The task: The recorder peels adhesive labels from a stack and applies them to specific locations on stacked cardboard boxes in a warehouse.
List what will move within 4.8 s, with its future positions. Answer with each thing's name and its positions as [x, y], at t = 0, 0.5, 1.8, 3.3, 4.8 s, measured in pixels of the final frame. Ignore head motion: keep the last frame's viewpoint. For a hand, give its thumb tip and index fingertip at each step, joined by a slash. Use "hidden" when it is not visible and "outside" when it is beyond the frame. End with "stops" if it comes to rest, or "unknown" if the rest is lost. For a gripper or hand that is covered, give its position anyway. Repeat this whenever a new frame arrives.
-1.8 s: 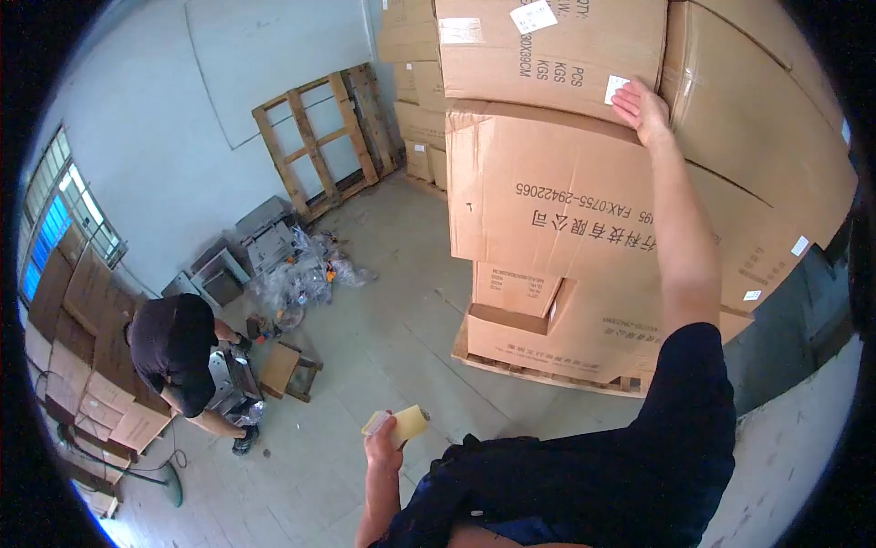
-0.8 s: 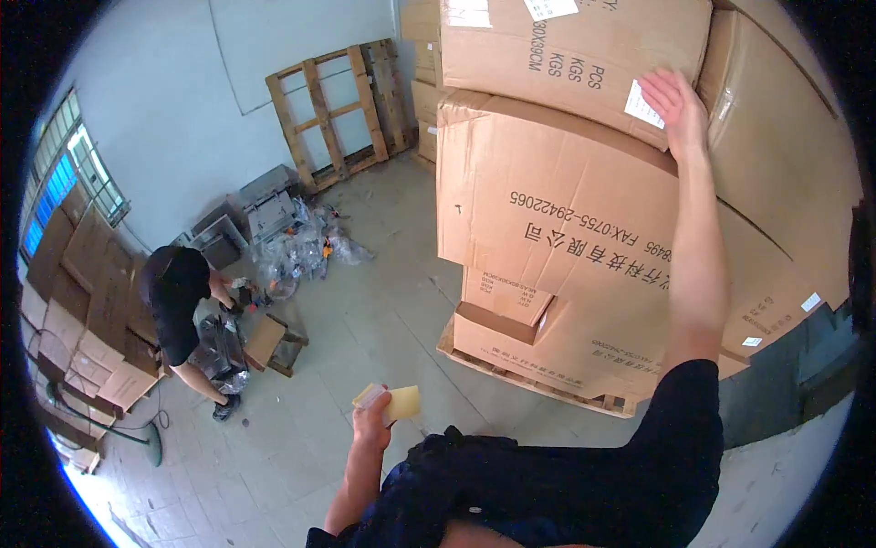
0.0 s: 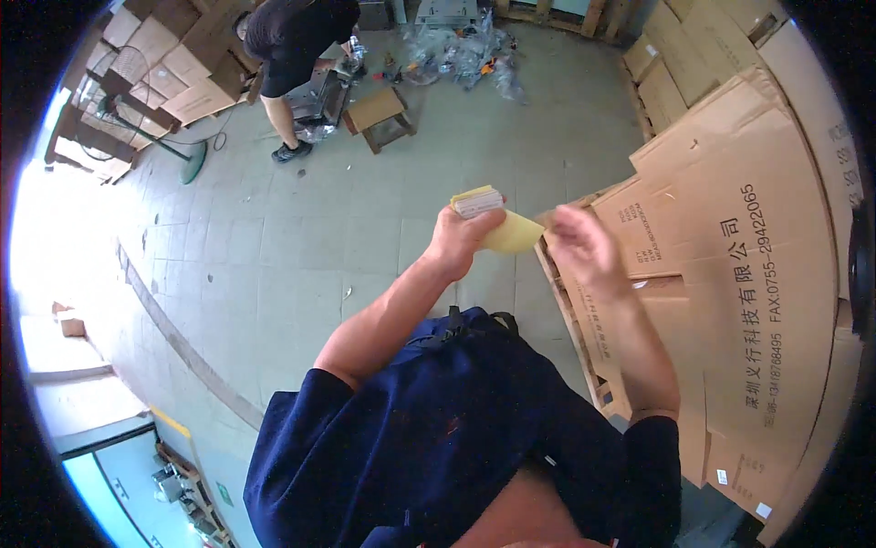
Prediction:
stack of yellow-backed labels: [478, 203] [453, 214] [447, 234] [438, 250] [437, 246]
yellow backing paper: [516, 234] [531, 208] hidden hidden hidden
left hand: [499, 211]/[501, 202] [479, 219]/[482, 208] [445, 234]/[469, 222] [454, 249]/[465, 243] [455, 243]/[455, 239]
right hand: [556, 245]/[561, 212] [545, 214]/[551, 211] [470, 249]/[469, 233] [470, 240]/[463, 231] [461, 259]/[458, 232]

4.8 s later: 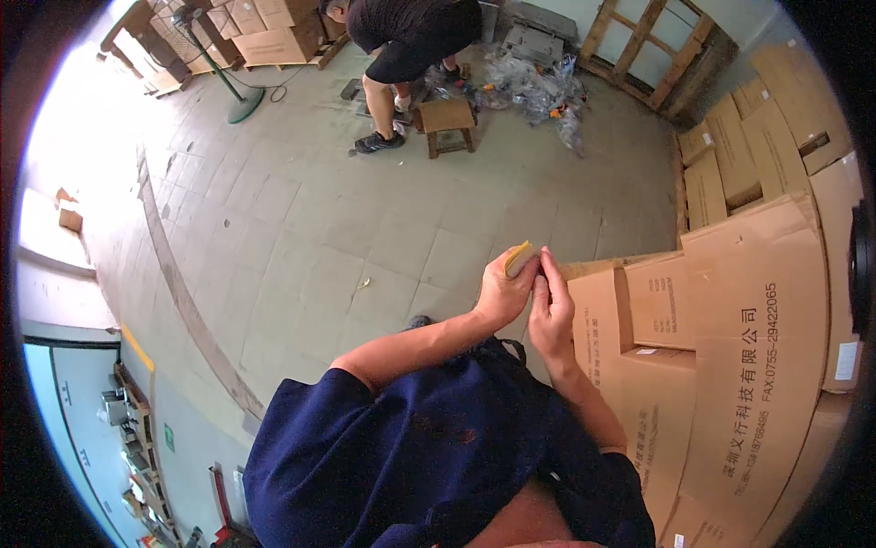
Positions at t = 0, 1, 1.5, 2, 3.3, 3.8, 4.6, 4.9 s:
stack of yellow-backed labels: [520, 259] [515, 261] [515, 260] [515, 265] [507, 280] [503, 286] [478, 291] [456, 333]
white printed label: hidden hidden hidden hidden [524, 323] [514, 332] [634, 333] [611, 341]
yellow backing paper: hidden hidden hidden hidden hidden hidden [506, 319] [486, 355]
left hand: [537, 261]/[535, 258] [533, 263]/[531, 259] [533, 262]/[530, 258] [535, 267]/[539, 267] [524, 290]/[533, 290] [519, 307]/[519, 303] [498, 298]/[496, 294] [474, 336]/[471, 335]
right hand: [542, 278]/[545, 252] [538, 280]/[544, 252] [536, 279]/[543, 251] [542, 272]/[544, 260] [535, 304]/[539, 299] [532, 328]/[537, 324] [641, 340]/[644, 343] [621, 341]/[624, 339]

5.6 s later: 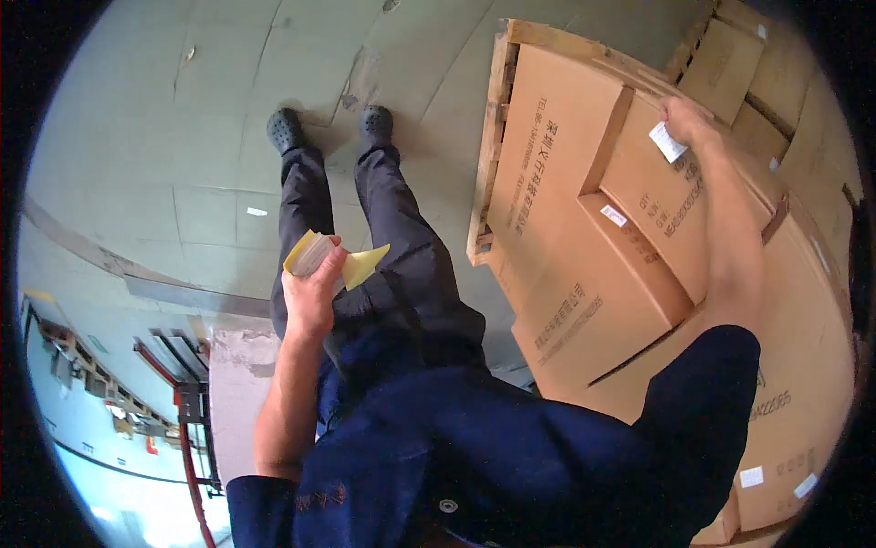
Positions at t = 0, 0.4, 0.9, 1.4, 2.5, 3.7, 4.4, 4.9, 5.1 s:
stack of yellow-backed labels: [309, 255] [353, 264] [352, 258] [352, 253] [351, 249] [379, 403] [421, 442] [430, 447] [431, 441]
white printed label: [667, 141] [657, 138] [651, 133] [651, 134] [648, 133] [653, 152] stops
yellow backing paper: [363, 264] [403, 269] [401, 262] [403, 257] [402, 257] [447, 374] hidden hidden hidden
left hand: [340, 250]/[336, 242] [379, 256]/[375, 252] [379, 250]/[374, 247] [380, 245]/[375, 241] [385, 245]/[377, 239] [398, 411]/[412, 388] [424, 448]/[430, 437] [434, 462]/[442, 448] [435, 455]/[442, 443]
right hand: [673, 120]/[670, 117] [661, 116]/[654, 113] [650, 110]/[647, 107] [649, 109]/[646, 106] [652, 120]/[650, 118] [441, 385]/[446, 377] [414, 444]/[419, 433] [424, 443]/[428, 435] [425, 436]/[427, 426]

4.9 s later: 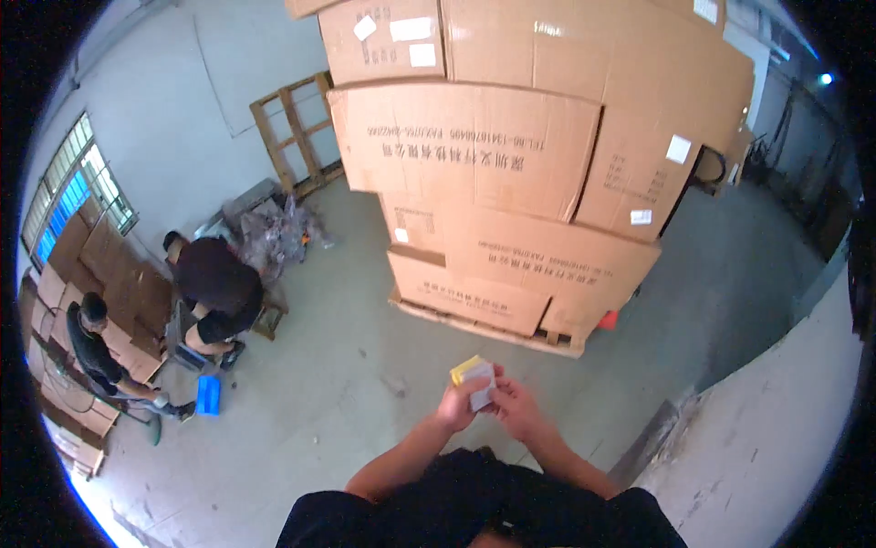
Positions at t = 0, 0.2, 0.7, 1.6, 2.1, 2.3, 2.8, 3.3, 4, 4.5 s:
stack of yellow-backed labels: [474, 378] [467, 375] [452, 383] [451, 408] [472, 403] [471, 404] [469, 403] [461, 405] [447, 406] [436, 403]
left hand: [481, 378]/[495, 371] [480, 376]/[488, 369] [469, 388]/[471, 382] [468, 409]/[465, 411] [486, 402]/[483, 403] [486, 402]/[482, 404] [482, 400]/[477, 403] [474, 402]/[470, 402] [457, 403]/[452, 397] [446, 401]/[441, 393]
right hand: [493, 390]/[486, 384] [484, 387]/[478, 382] [477, 383]/[479, 373] [474, 415]/[474, 402] [495, 405]/[490, 393] [495, 405]/[491, 393] [491, 405]/[487, 392] [484, 407]/[480, 393] [464, 412]/[463, 394] [455, 409]/[452, 392]

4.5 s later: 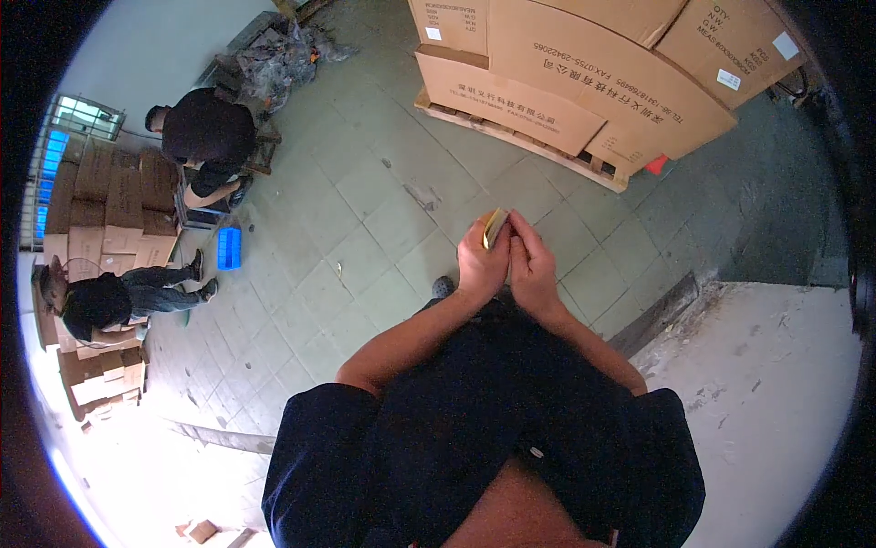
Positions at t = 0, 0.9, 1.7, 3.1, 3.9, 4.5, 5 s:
stack of yellow-backed labels: [494, 227] [464, 226] [510, 230] [599, 302] [605, 290] stops
white printed label: hidden [474, 242] [522, 269] [651, 151] [653, 146] stops
yellow backing paper: hidden hidden hidden [620, 305] [626, 291] stops
left hand: [507, 225]/[499, 214] [466, 208]/[491, 219] [524, 244]/[532, 238] [610, 300]/[605, 301] [617, 288]/[611, 289] stops
right hand: [518, 238]/[515, 214] [495, 228]/[495, 220] [534, 254]/[532, 247] [657, 155]/[661, 153] [659, 149]/[660, 148] [641, 141]/[639, 141] [642, 145]/[640, 144]

